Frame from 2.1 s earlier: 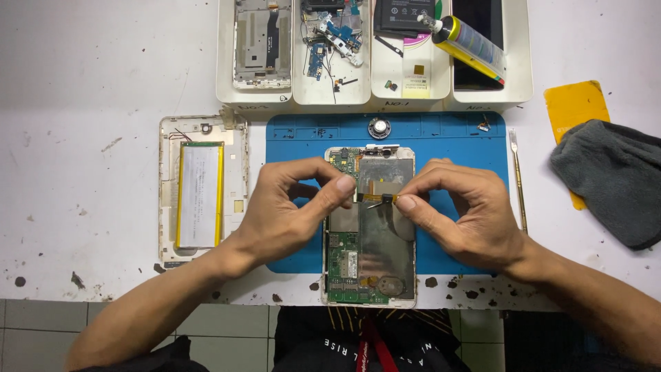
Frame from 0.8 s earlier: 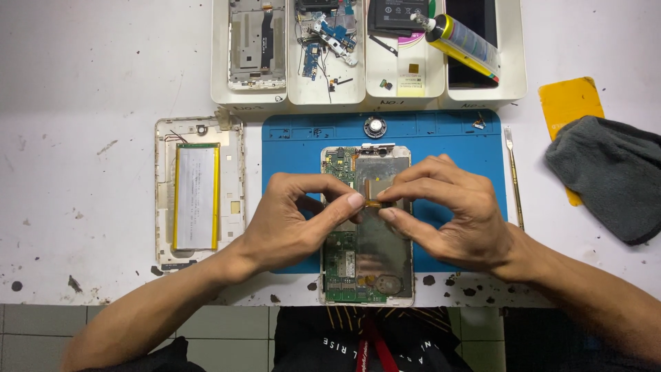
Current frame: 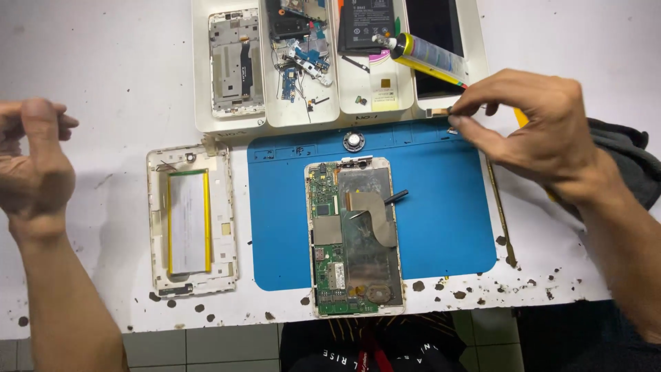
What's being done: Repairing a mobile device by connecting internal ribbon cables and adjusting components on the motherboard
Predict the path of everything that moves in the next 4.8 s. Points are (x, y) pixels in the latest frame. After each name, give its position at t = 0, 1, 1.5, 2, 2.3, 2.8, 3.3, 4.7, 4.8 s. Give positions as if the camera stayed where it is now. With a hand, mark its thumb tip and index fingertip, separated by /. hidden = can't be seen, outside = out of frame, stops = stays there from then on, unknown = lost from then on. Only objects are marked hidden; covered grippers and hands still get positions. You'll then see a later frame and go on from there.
small camera module with orange flex cable: (441, 112) (422, 132) (420, 132) (417, 132) (418, 131) (421, 130) stops
long metal pry tool: (500, 207) (500, 207) (500, 207) (500, 207) (500, 207) (500, 207) (500, 207) (500, 200) (504, 190)
left hand: (32, 102)/(55, 115) (73, 109)/(87, 128) (74, 108)/(89, 127) (73, 108)/(86, 129) (83, 103)/(82, 94) (310, 175)/(308, 162) (332, 177)/(334, 149) (337, 200)/(341, 179) (346, 211)/(348, 189)
right hand: (454, 121)/(455, 109) (434, 133)/(432, 125) (429, 132)/(429, 124) (424, 142)/(421, 128) (399, 166)/(394, 142) (374, 160)/(374, 151) (400, 204)/(391, 181) (515, 205)/(500, 178) (522, 202)/(497, 174)

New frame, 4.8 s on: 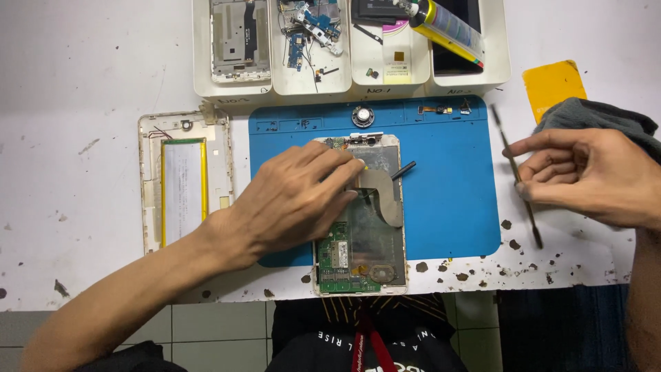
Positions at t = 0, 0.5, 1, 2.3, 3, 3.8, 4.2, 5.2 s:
long metal pry tool: (516, 176) (495, 105) (454, 77) (452, 156) (445, 179) (436, 182) (433, 190) (473, 102)
wide gray ribbon cable: (385, 191) (396, 196) (421, 173) (411, 179) (410, 183) (409, 186) (407, 187) (385, 195)
small black screwdriver: (395, 176) (409, 167) (399, 171) (376, 183) (373, 182) (369, 182) (366, 183) (377, 150)
left hand: (353, 192)/(357, 168) (377, 207)/(401, 175) (405, 260)/(430, 205) (409, 261)/(436, 208) (411, 260)/(434, 206) (410, 259)/(433, 206) (413, 258)/(434, 204) (376, 213)/(374, 177)
right hand: (528, 190)/(503, 162) (468, 138)/(453, 127) (411, 126)/(419, 102) (413, 165)/(395, 157) (406, 177)/(390, 162) (402, 178)/(388, 164) (401, 174)/(387, 162) (399, 138)/(416, 122)

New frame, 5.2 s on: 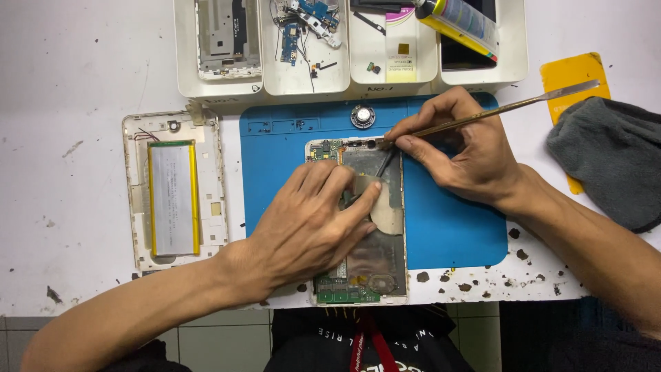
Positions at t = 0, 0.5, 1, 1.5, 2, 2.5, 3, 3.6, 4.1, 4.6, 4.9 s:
long metal pry tool: (485, 115) (483, 117) (478, 115) (464, 149) (461, 174) (464, 160) (482, 76) (413, 68) (400, 61) (357, 60) (348, 63)
right hand: (401, 141)/(420, 125) (400, 146)/(421, 132) (398, 145)/(418, 131) (390, 156)/(411, 147) (388, 171)/(409, 162) (391, 161)/(413, 151) (400, 120)/(420, 108) (371, 124)/(380, 100) (369, 118)/(377, 95) (353, 121)/(345, 101) (349, 118)/(352, 117)

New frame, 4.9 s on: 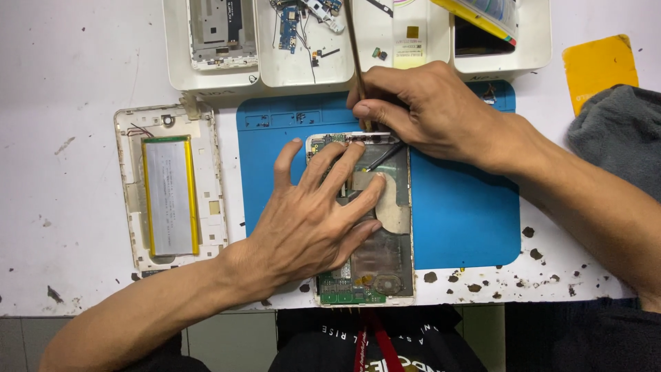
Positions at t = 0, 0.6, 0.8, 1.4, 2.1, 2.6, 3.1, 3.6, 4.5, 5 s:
long metal pry tool: (353, 46) (333, 55) (332, 50) (358, 52) (350, 39) (374, 31) (468, 73) (584, 126) (492, 157) (488, 162)
right hand: (355, 108)/(358, 106) (350, 111)/(361, 118) (350, 108)/(363, 116) (360, 102)/(367, 110) (358, 111)/(360, 112) (366, 108)/(359, 107) outside/(656, 96) (482, 123)/(446, 129) (412, 160)/(411, 151) (412, 163)/(410, 154)

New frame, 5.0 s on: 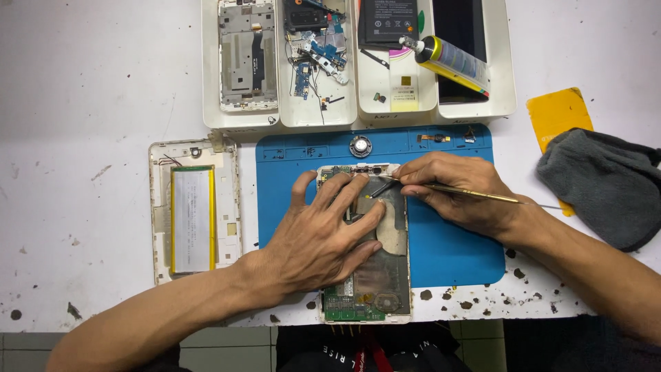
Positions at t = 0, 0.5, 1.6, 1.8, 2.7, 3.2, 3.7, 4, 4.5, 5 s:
long metal pry tool: (470, 192) (459, 219) (452, 236) (447, 235) (480, 154) (443, 162) (449, 178) (446, 182) (436, 214) (438, 189)
left hand: (377, 244)/(375, 208) (377, 245)/(378, 207) (377, 244)/(380, 203) (377, 244)/(379, 204) (304, 175)/(307, 163) (274, 159)/(276, 154) (266, 151)/(276, 147) (273, 159)/(278, 155) (289, 175)/(275, 174) (294, 178)/(276, 183)
right hand: (407, 192)/(405, 185) (398, 201)/(396, 192) (394, 205)/(394, 194) (393, 206)/(395, 196) (458, 175)/(461, 175) (448, 175)/(453, 167) (455, 183)/(457, 184) (454, 185)/(454, 187) (429, 219)/(418, 203) (441, 199)/(434, 187)

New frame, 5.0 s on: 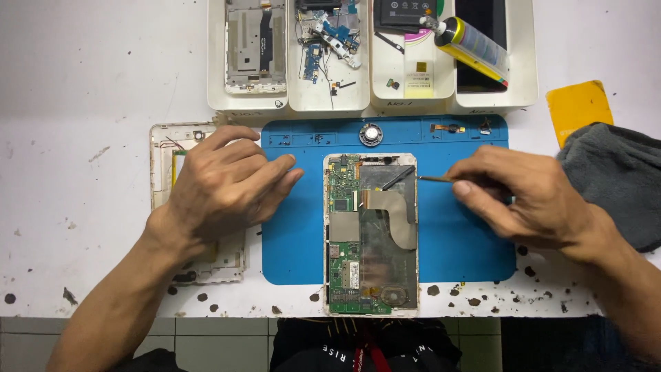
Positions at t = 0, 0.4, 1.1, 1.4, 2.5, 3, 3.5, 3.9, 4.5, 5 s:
long metal pry tool: (452, 180) (516, 153) (532, 182) (538, 193) (538, 161) (523, 148) (525, 145) (499, 97) (497, 126) (486, 143)
left hand: (302, 164)/(283, 169) (293, 159)/(283, 160) (279, 149)/(270, 148) (282, 150)/(272, 148) (342, 160)/(365, 145) (357, 164)/(362, 139) (359, 172)/(363, 141) (361, 183)/(363, 142) (364, 200)/(363, 140) (364, 200)/(362, 140)
right hand: (455, 190)/(448, 178) (515, 163)/(517, 145) (531, 180)/(545, 142) (540, 187)/(538, 144) (466, 170)/(455, 163) (466, 160)/(451, 160) (480, 158)/(457, 159) (429, 141)/(421, 135) (432, 149)/(421, 145) (422, 157)/(412, 151)

